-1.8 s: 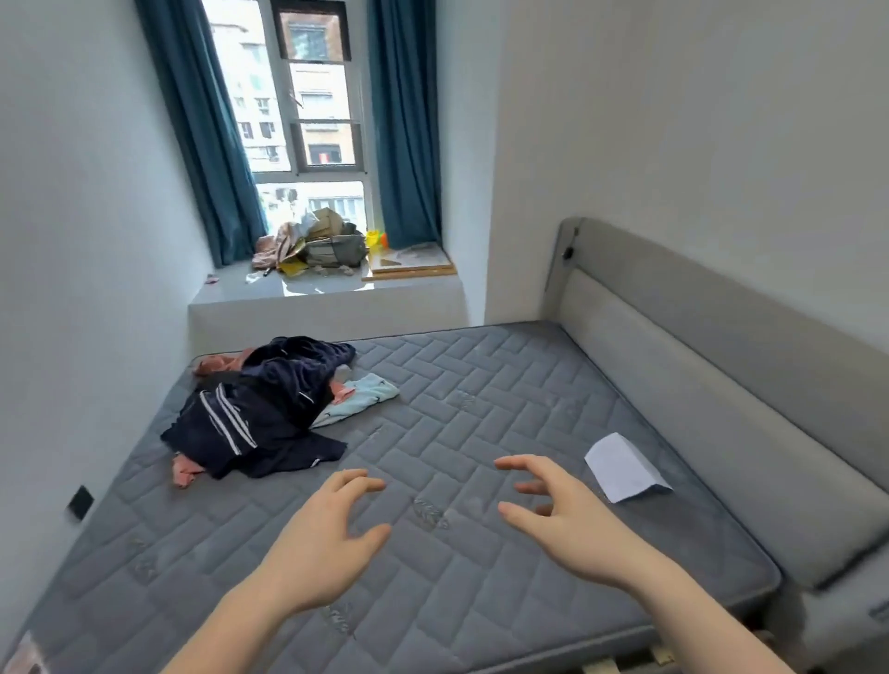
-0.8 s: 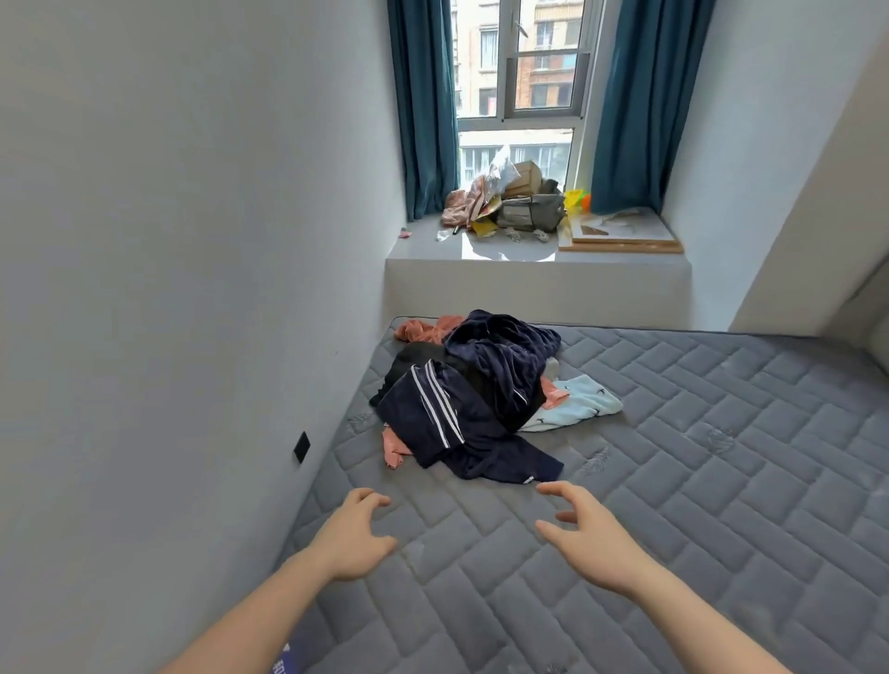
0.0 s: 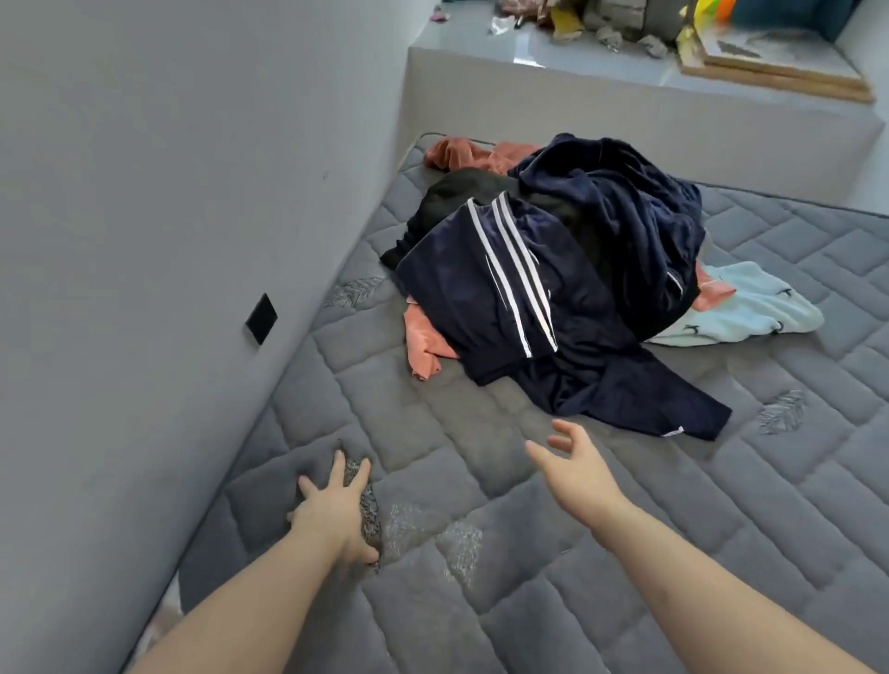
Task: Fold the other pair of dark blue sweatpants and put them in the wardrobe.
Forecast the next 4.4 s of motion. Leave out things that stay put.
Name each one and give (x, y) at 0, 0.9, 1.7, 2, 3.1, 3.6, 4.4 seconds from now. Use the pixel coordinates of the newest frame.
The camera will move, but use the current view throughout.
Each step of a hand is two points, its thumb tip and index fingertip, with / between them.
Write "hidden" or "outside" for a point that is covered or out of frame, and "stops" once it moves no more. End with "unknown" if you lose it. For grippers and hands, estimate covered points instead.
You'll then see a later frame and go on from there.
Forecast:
dark blue sweatpants with white stripes: (535, 313) (511, 368) hidden hidden hidden hidden hidden
left hand: (381, 554)/(364, 454) (390, 570)/(367, 476) unknown
right hand: (527, 438)/(549, 419) (483, 519)/(486, 519) unknown

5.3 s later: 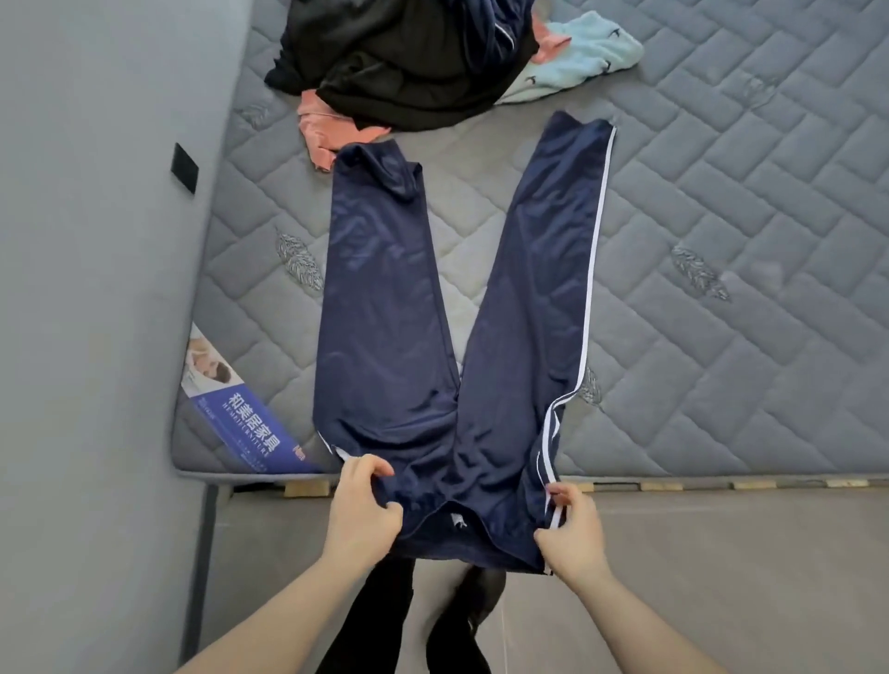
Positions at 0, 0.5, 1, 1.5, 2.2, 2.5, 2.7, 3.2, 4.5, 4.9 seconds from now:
dark blue sweatpants with white stripes: (458, 396) (507, 368) (518, 361) (507, 322) (527, 309) (517, 297) (519, 301) (531, 247) (540, 255) (546, 224)
left hand: (389, 514)/(395, 479) (562, 514)/(580, 459) (493, 471)/(519, 446) (469, 309)/(453, 297) (516, 286)/(513, 270) (438, 261)/(421, 239) (444, 238)/(421, 224) (582, 139)/(588, 100) (508, 223)/(479, 162) (508, 221)/(478, 160)
right hand: (544, 541)/(546, 495) (558, 512)/(542, 484) (568, 528)/(558, 500) (481, 371)/(504, 356) (565, 380)/(571, 374) (522, 294)/(537, 270) (502, 265)/(509, 246) (577, 229)/(575, 240) (592, 135)/(618, 148) (592, 102)/(595, 105)

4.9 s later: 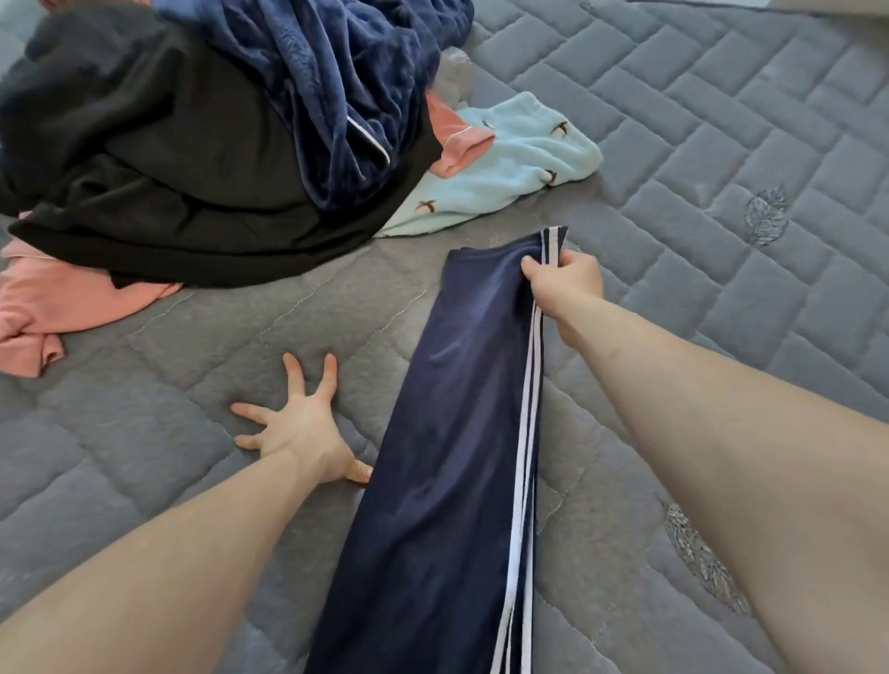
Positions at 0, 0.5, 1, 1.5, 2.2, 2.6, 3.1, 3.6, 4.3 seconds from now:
dark blue sweatpants with white stripes: (451, 479) (464, 418) (443, 499) outside outside outside outside (450, 607) outside
left hand: (382, 474)/(333, 350) (374, 466)/(331, 346) (368, 473)/(332, 348) (360, 616)/(359, 500) outside outside outside (390, 561)/(358, 505) outside
right hand: (526, 259)/(530, 270) (560, 149)/(569, 155) (510, 276)/(494, 262) (511, 622)/(467, 612) outside outside outside (550, 601)/(606, 551) outside

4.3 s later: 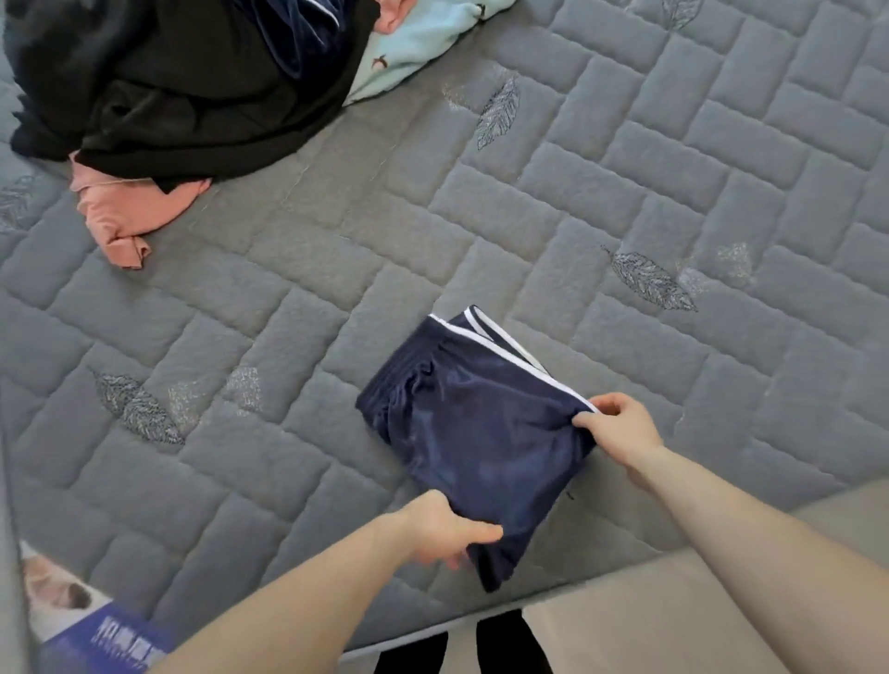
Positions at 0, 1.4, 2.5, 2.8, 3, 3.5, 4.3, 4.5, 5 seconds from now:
dark blue sweatpants with white stripes: (479, 438) (535, 442) (579, 489) outside hidden hidden hidden hidden hidden
left hand: (504, 532)/(482, 538) (555, 474)/(560, 429) (488, 479)/(481, 473) outside/(655, 519) unknown
right hand: (573, 423)/(584, 413) (609, 443)/(591, 442) (611, 442)/(605, 444) outside unknown

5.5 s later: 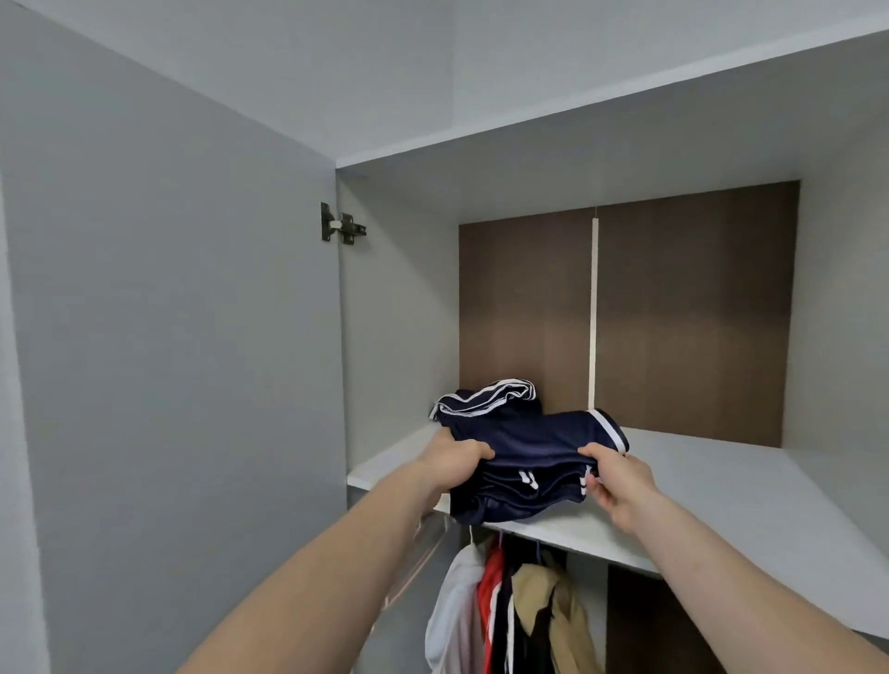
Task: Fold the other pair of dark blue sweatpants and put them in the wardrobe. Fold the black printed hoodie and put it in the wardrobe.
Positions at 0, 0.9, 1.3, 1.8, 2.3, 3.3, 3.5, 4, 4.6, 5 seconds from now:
dark blue sweatpants with white stripes: (531, 461) (588, 436) (600, 420) (595, 416) (590, 424) hidden hidden hidden hidden hidden
left hand: (494, 453)/(490, 440) (479, 455)/(464, 446) (479, 456)/(465, 446) (476, 457)/(465, 452) (419, 565)/(425, 567) unknown
right hand: (580, 450)/(590, 453) (558, 450)/(573, 429) (572, 431)/(582, 416) (569, 436)/(581, 414) (497, 499)/(502, 476) unknown

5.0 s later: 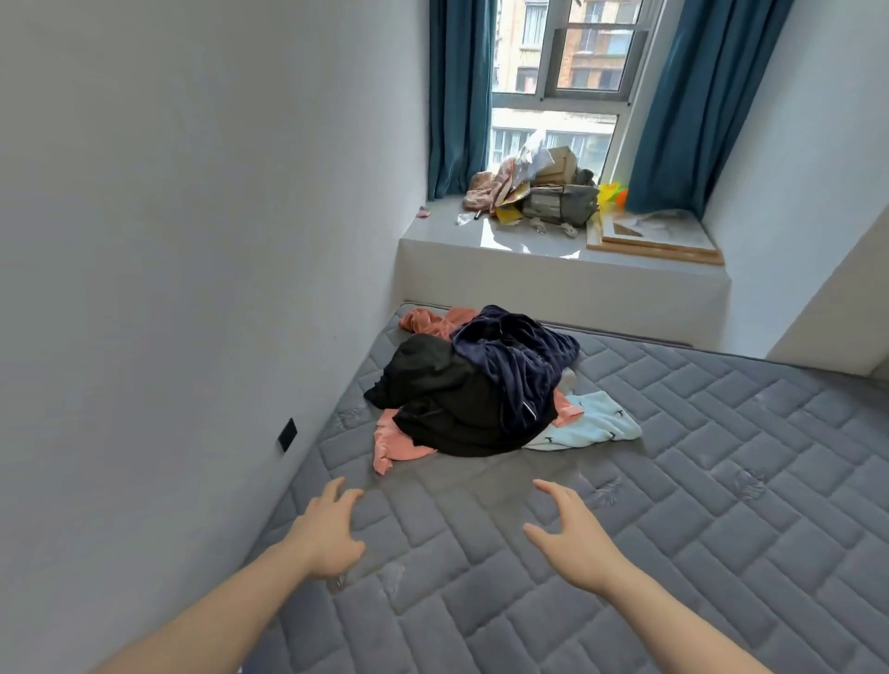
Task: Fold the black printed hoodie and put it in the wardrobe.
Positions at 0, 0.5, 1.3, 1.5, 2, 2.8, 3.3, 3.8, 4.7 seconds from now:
black printed hoodie: (444, 396) (444, 396) (435, 414) (429, 433) (385, 496) (452, 423) (443, 477) (426, 486) (485, 403)
left hand: (363, 544)/(361, 490) (362, 524)/(361, 485) (359, 534)/(359, 488) (372, 542)/(362, 503) (359, 501)/(372, 500) (355, 155)/(357, 162) (460, 506)/(444, 486) (464, 408)/(459, 442) (394, 398)/(398, 405)
right hand: (527, 525)/(535, 481) (452, 492)/(463, 462) (432, 465)/(444, 459) (431, 484)/(440, 487) (426, 518)/(416, 531) (472, 294)/(477, 342) (455, 247)/(470, 259) (422, 216)/(451, 220) (778, 239)/(837, 244)

